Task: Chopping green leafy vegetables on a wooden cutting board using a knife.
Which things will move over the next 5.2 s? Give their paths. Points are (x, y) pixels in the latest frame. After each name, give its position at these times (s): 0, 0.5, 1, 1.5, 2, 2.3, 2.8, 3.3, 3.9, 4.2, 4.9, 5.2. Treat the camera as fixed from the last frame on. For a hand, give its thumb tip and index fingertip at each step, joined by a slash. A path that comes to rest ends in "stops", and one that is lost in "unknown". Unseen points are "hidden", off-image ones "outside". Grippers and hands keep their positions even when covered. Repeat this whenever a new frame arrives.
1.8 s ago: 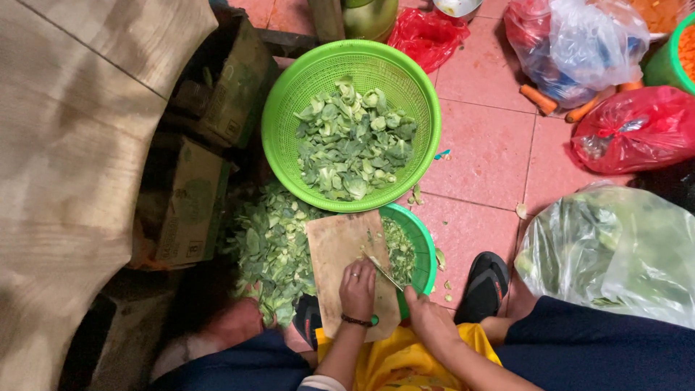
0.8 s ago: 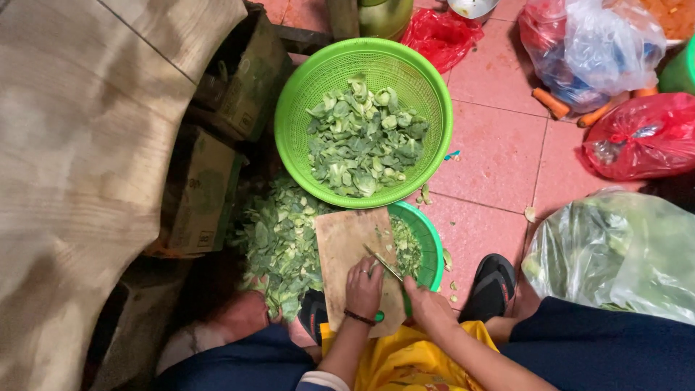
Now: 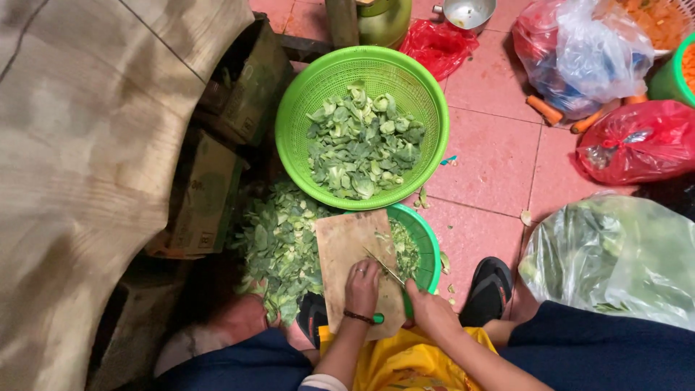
right hand: (409, 317)/(411, 289) (408, 293)/(405, 282) (420, 309)/(413, 293) (402, 319)/(412, 294) (401, 316)/(403, 283) (398, 320)/(408, 295) (401, 308)/(405, 287) (407, 302)/(402, 283) (420, 302)/(415, 290) (412, 294)/(406, 283) stops

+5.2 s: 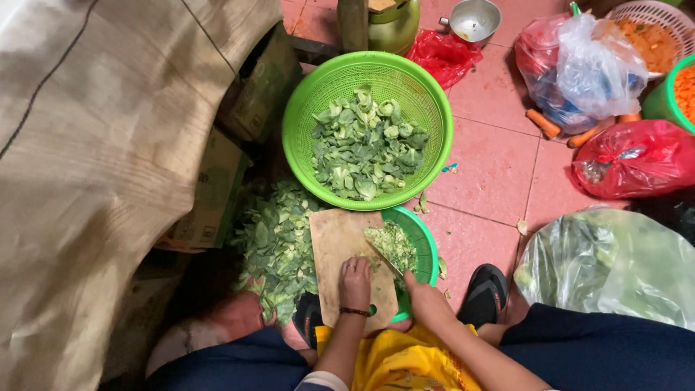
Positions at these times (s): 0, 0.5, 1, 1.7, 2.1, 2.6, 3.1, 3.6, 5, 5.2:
kitchen knife with red handle: (395, 270) (389, 276) (395, 285) (392, 284) (391, 273) (387, 283) (388, 287) (384, 287) (447, 261) (443, 262)
left hand: (368, 267)/(365, 261) (366, 266)/(363, 263) (365, 266)/(362, 263) (363, 267)/(362, 264) (363, 267)/(360, 265) (359, 266)/(359, 264) (360, 268)/(358, 267) (352, 266)/(349, 265) (379, 186)/(362, 159) (362, 180)/(357, 171)
right hand: (415, 294)/(411, 281) (407, 297)/(403, 282) (416, 307)/(412, 296) (399, 319)/(408, 297) (409, 295)/(405, 285) (395, 318)/(398, 286) (393, 323)/(401, 291) (395, 319)/(400, 292) (458, 293)/(462, 277) (459, 287)/(461, 277)

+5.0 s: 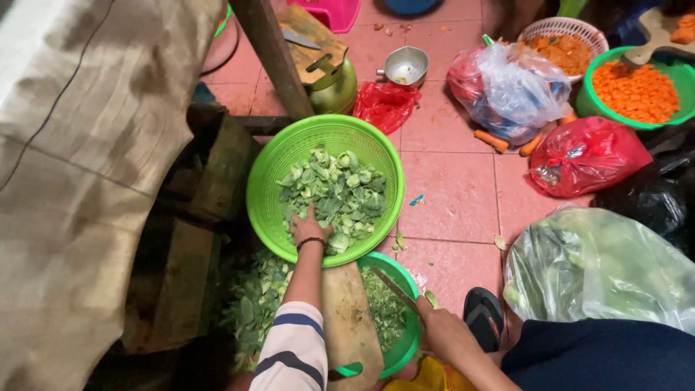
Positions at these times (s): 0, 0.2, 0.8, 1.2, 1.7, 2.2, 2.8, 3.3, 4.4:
kitchen knife with red handle: (406, 298) (404, 298) (403, 305) (392, 305) (372, 301) (382, 289) (356, 307) (330, 332) (363, 306)
handful of green leafy vegetables: (311, 220) (312, 217) (290, 230) (332, 311) (333, 324) (334, 330) (343, 339) stops
left hand: (332, 229)/(311, 206) (321, 223)/(314, 214) (289, 232)/(282, 227) (321, 302)/(315, 298) (327, 317)/(316, 310) (326, 332)/(316, 300) (322, 320)/(325, 304) (343, 320)/(346, 309) (317, 332)/(305, 311)
right hand: (422, 329)/(424, 310) (423, 322)/(423, 311) (421, 325)/(422, 315) (415, 327)/(413, 317) (362, 331)/(371, 315) (371, 312)/(376, 308) (359, 332)/(357, 317) (351, 352)/(339, 332) (358, 338)/(356, 331)

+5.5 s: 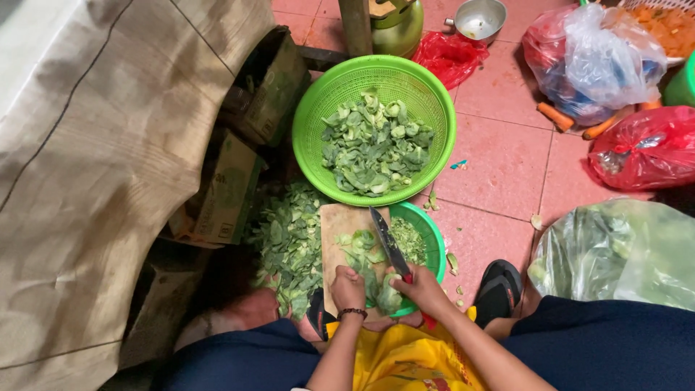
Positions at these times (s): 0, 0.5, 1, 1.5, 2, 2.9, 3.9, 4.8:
kitchen knife with red handle: (393, 255) (391, 254) (389, 258) (392, 255) (393, 253) (392, 253) (434, 230) (407, 244)
handful of green leafy vegetables: (377, 278) (385, 292) (387, 297) (391, 295) (394, 293) (396, 290) (426, 270) (403, 283)
left hand: (357, 276)/(351, 274) (374, 288)/(377, 282) (339, 253)/(335, 255) (375, 281)/(375, 278) (359, 261)/(352, 258) (372, 262)/(366, 255) (358, 265)/(361, 257) (365, 245)/(362, 245)
right hand: (391, 283)/(390, 274) (387, 282)/(394, 282) (386, 284)/(392, 282) (387, 283)/(386, 276) (391, 278)/(396, 273) (392, 277)/(389, 262) (425, 253)/(420, 247) (401, 269)/(399, 258)

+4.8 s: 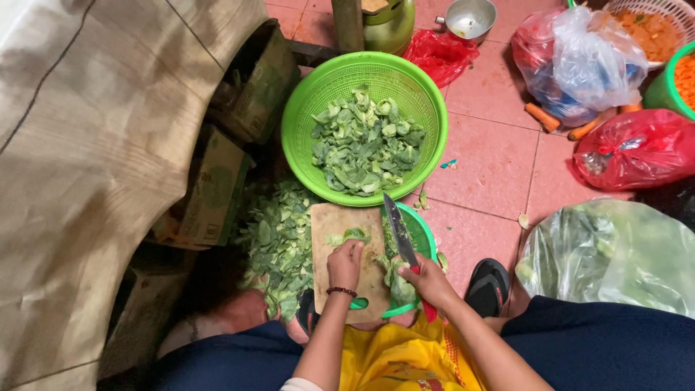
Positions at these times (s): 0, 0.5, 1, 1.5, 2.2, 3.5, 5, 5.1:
kitchen knife with red handle: (404, 244) (394, 248) (391, 242) (392, 246) (393, 247) (395, 245) (387, 265) (387, 266)
handful of green leafy vegetables: (400, 283) (395, 286) (390, 281) (392, 285) (386, 284) (371, 250) stops
left hand: (361, 244)/(358, 245) (363, 249)/(353, 247) (360, 254)/(358, 250) (350, 258)/(338, 262) (377, 263)/(380, 257) (371, 263)/(379, 250) (371, 258)/(370, 248) (370, 258)/(370, 249)
right hand: (398, 270)/(395, 258) (393, 273)/(391, 259) (387, 268)/(385, 248) (390, 271)/(387, 261) (388, 272)/(391, 256) (392, 262)/(401, 250) (402, 289)/(402, 282) (403, 290)/(403, 287)

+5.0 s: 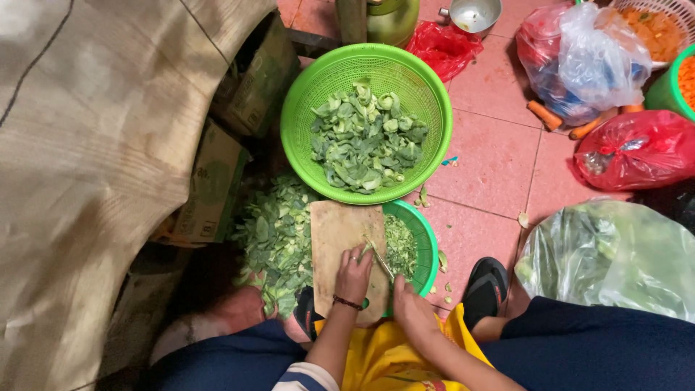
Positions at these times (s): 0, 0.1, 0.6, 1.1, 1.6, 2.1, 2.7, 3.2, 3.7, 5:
kitchen knife with red handle: (387, 268) (387, 269) (387, 266) (381, 262) (379, 264) (388, 272) (391, 265) (394, 276) stops
right hand: (402, 293)/(402, 286) (403, 294)/(403, 290) (404, 289)/(403, 280) (398, 287)/(398, 273) (396, 285)/(394, 276) (407, 297)/(404, 286) (407, 287)/(408, 279) (412, 298)/(410, 287) stops

